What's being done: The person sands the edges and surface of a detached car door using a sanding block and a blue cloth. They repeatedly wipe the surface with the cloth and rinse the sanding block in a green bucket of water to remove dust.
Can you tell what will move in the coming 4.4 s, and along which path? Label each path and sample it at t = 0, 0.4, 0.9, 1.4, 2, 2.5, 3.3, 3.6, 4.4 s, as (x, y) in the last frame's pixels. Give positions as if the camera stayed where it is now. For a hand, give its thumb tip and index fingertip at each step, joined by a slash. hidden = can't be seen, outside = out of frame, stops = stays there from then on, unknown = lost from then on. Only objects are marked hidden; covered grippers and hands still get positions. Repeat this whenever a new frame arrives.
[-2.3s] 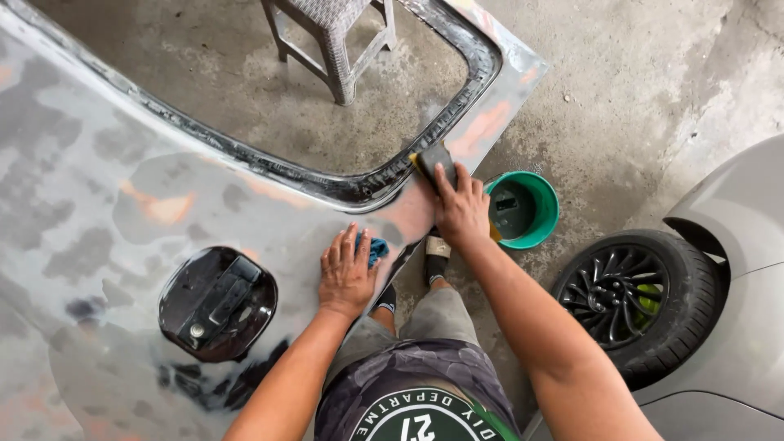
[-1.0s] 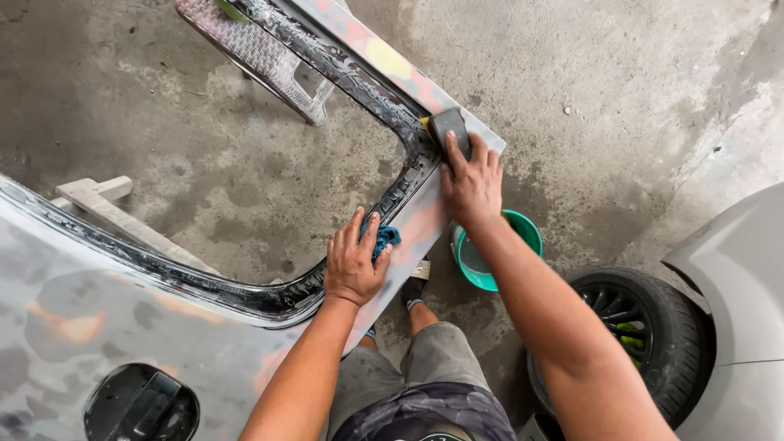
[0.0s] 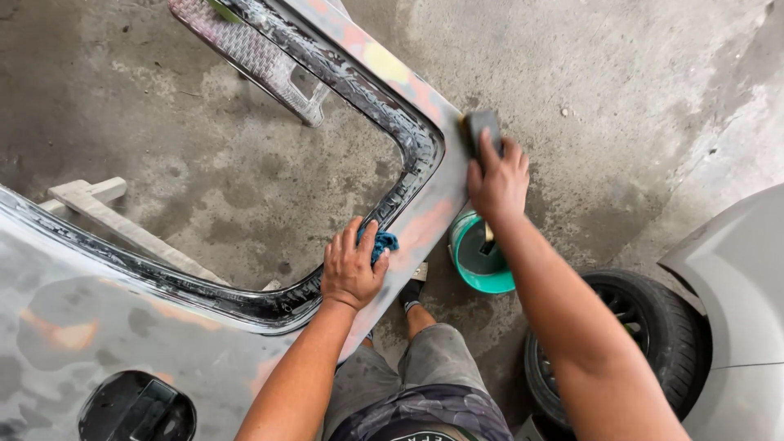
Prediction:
dark sanding block with yellow-backed sandpaper: (486, 141) (433, 223) (418, 243) (420, 209) (430, 238) (426, 216) (433, 175) (429, 230) (435, 193)
right hand: (473, 165)/(484, 131) (434, 259)/(431, 223) (415, 278)/(412, 241) (419, 245)/(420, 209) (426, 269)/(425, 234) (426, 252)/(424, 215) (426, 211)/(428, 176) (426, 266)/(426, 230) (433, 223)/(434, 187)

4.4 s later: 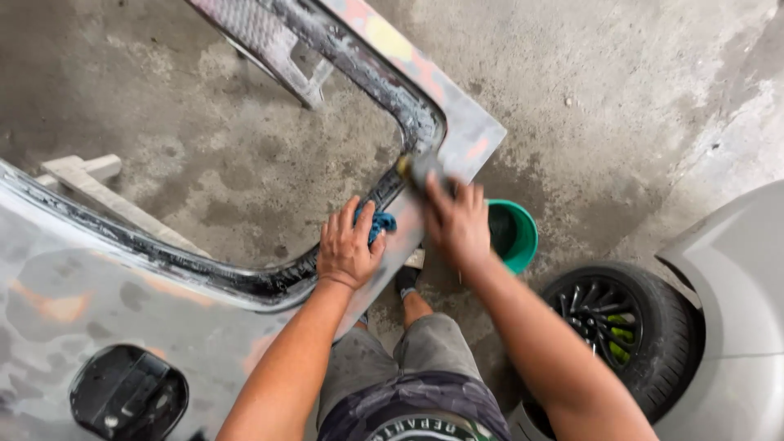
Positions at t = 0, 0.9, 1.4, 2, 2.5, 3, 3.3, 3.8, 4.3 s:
dark sanding block with yellow-backed sandpaper: (430, 181) (427, 217) (463, 166) (460, 176) (464, 109) (446, 111) (436, 132) (402, 271) (438, 184)
blue cloth: (379, 224) (374, 220) (377, 223) (374, 221) (372, 218) (368, 219) (359, 227) (326, 287) (325, 268)
left hand: (380, 234)/(369, 202) (377, 230)/(364, 197) (380, 232)/(367, 199) (378, 231)/(364, 198) (374, 228)/(361, 196) (369, 229)/(357, 196) (360, 238)/(347, 201) (324, 297)/(322, 263) (322, 278)/(321, 243)
right hand: (428, 212)/(429, 175) (422, 250)/(425, 214) (453, 197)/(463, 158) (451, 207)/(461, 169) (451, 141)/(461, 100) (436, 139)/(443, 99) (426, 161)/(436, 120) (396, 302)/(399, 270) (424, 215)/(439, 178)

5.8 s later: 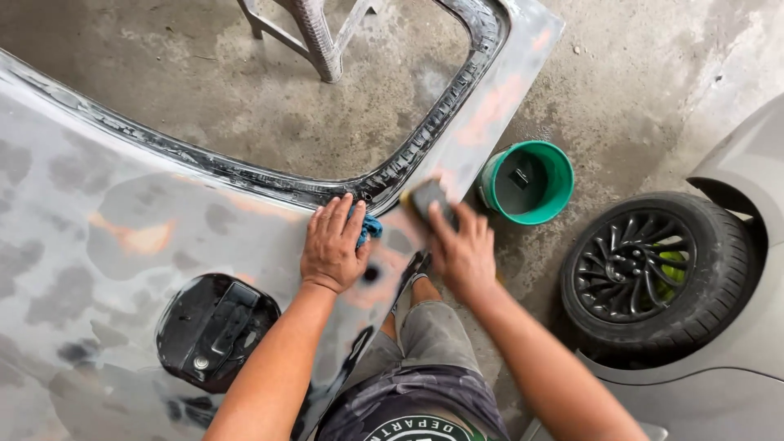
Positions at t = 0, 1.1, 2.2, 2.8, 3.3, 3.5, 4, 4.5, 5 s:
dark sanding block with yellow-backed sandpaper: (435, 211) (406, 251) (349, 249) (358, 246) (368, 284) (410, 201) (348, 294) (358, 298) (410, 198)
blue cloth: (366, 228) (332, 246) (295, 275) (444, 264) (463, 269) (475, 271) (454, 205) (458, 165) (453, 168)
left hand: (366, 239)/(361, 201) (334, 258)/(320, 223) (293, 273)/(287, 256) (390, 273)/(365, 229) (367, 303)/(384, 276) (414, 221)/(425, 188) (352, 318)/(358, 287) (359, 324)/(372, 291) (412, 216)/(425, 186)
right hand: (435, 241)/(434, 206) (406, 284)/(402, 249) (355, 265)/(374, 224) (433, 264)/(430, 259) (453, 271)/(448, 266) (464, 271)/(459, 267) (441, 213)/(464, 174) (461, 187)/(462, 150) (468, 186)/(462, 157)

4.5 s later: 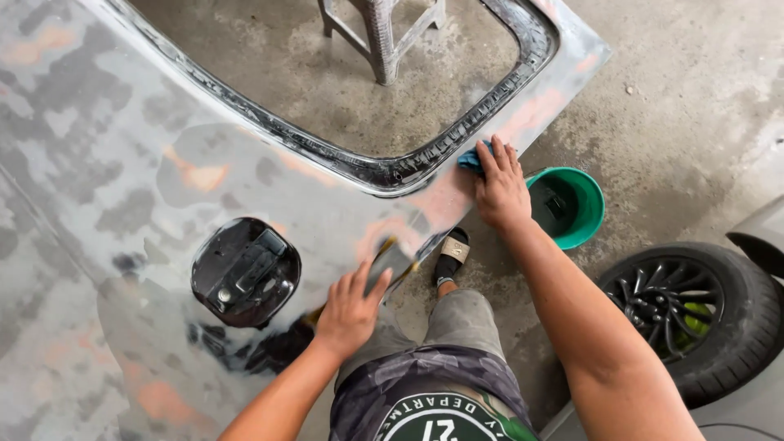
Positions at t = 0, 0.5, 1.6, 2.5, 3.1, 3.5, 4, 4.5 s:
dark sanding block with yellow-backed sandpaper: (374, 276) (428, 187) (416, 185) (334, 339) (397, 264) (459, 177) (402, 272) (422, 182)
blue cloth: (475, 159) (470, 162) (464, 166) (393, 271) (480, 234) (495, 228) (499, 233) (497, 244)
left hand: (373, 301)/(386, 270) (429, 204)/(442, 177) (415, 208)/(428, 177) (340, 353)/(342, 327) (395, 284)/(410, 256) (461, 194)/(472, 166) (399, 294)/(414, 267) (419, 199)/(435, 172)
right hand: (477, 180)/(480, 145) (484, 179)/(479, 151) (477, 193)/(475, 159) (418, 287)/(396, 263) (483, 238)/(486, 218) (498, 232)/(500, 213) (502, 234)/(507, 217) (501, 244)/(503, 223)

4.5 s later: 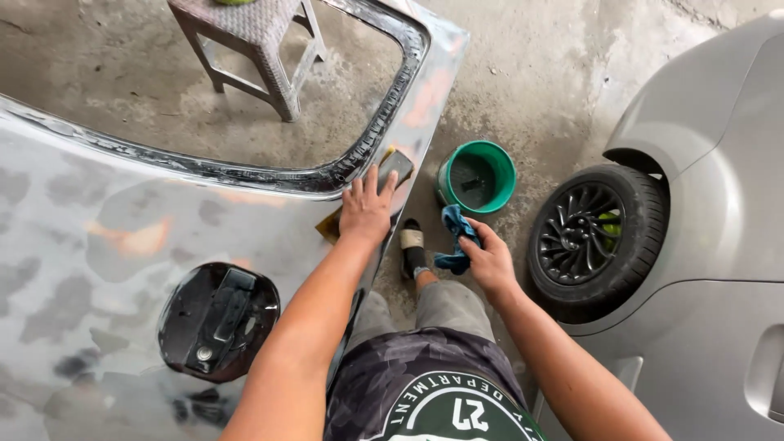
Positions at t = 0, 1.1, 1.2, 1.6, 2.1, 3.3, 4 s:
dark sanding block with yellow-backed sandpaper: (381, 184) (389, 198) (398, 167) (374, 236) (378, 231) (388, 227) (404, 206)
blue cloth: (457, 235) (462, 242) (463, 241) (463, 242) (464, 248) (465, 247) (471, 225)
left hand: (379, 201)/(392, 173) (393, 214)/(401, 190) (398, 190)/(411, 162) (374, 257)/(385, 232) (383, 254)/(389, 226) (396, 243)/(401, 214) (407, 223)/(415, 198)
right hand: (460, 235)/(460, 216) (465, 247)/(465, 230) (468, 246)/(468, 229) (468, 245)/(467, 230) (468, 250)/(466, 233) (467, 250)/(465, 234) (473, 226)/(480, 216)

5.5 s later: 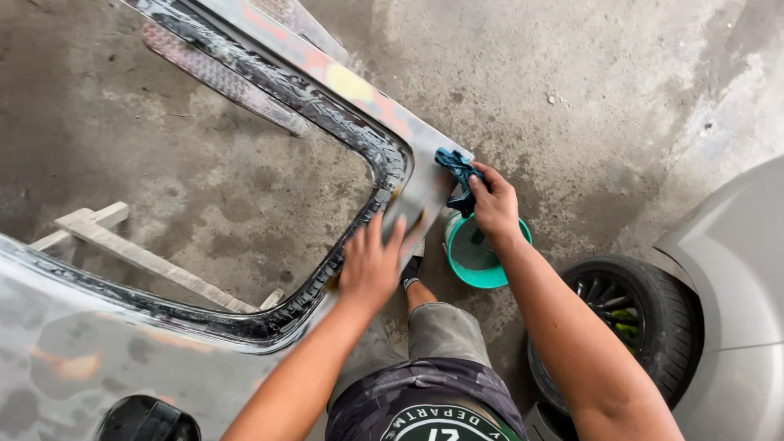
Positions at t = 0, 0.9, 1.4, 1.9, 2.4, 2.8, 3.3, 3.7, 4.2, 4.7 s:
dark sanding block with yellow-backed sandpaper: (390, 233) (375, 156) (375, 175) (379, 229) (378, 259) (375, 161) (396, 151) (379, 260) (390, 240) (353, 310)
blue cloth: (459, 173) (459, 235) (457, 239) (456, 241) (458, 246) (454, 244) (452, 246) (451, 252) (474, 232) (426, 204)
left hand: (397, 247)/(400, 218) (382, 173)/(385, 139) (385, 191)/(389, 159) (383, 248)/(391, 216) (382, 272)/(394, 242) (381, 177)/(385, 143) (402, 175)/(411, 142) (380, 285)/(393, 254) (392, 259)/(404, 228) (358, 329)/(359, 298)
right hand: (472, 180)/(471, 167) (472, 238)/(466, 231) (472, 244)/(465, 236) (472, 243)/(463, 237) (471, 248)/(465, 240) (469, 249)/(464, 242) (468, 250)/(462, 243) (467, 254)/(460, 247) (488, 236)/(481, 230) (411, 234)/(414, 199)

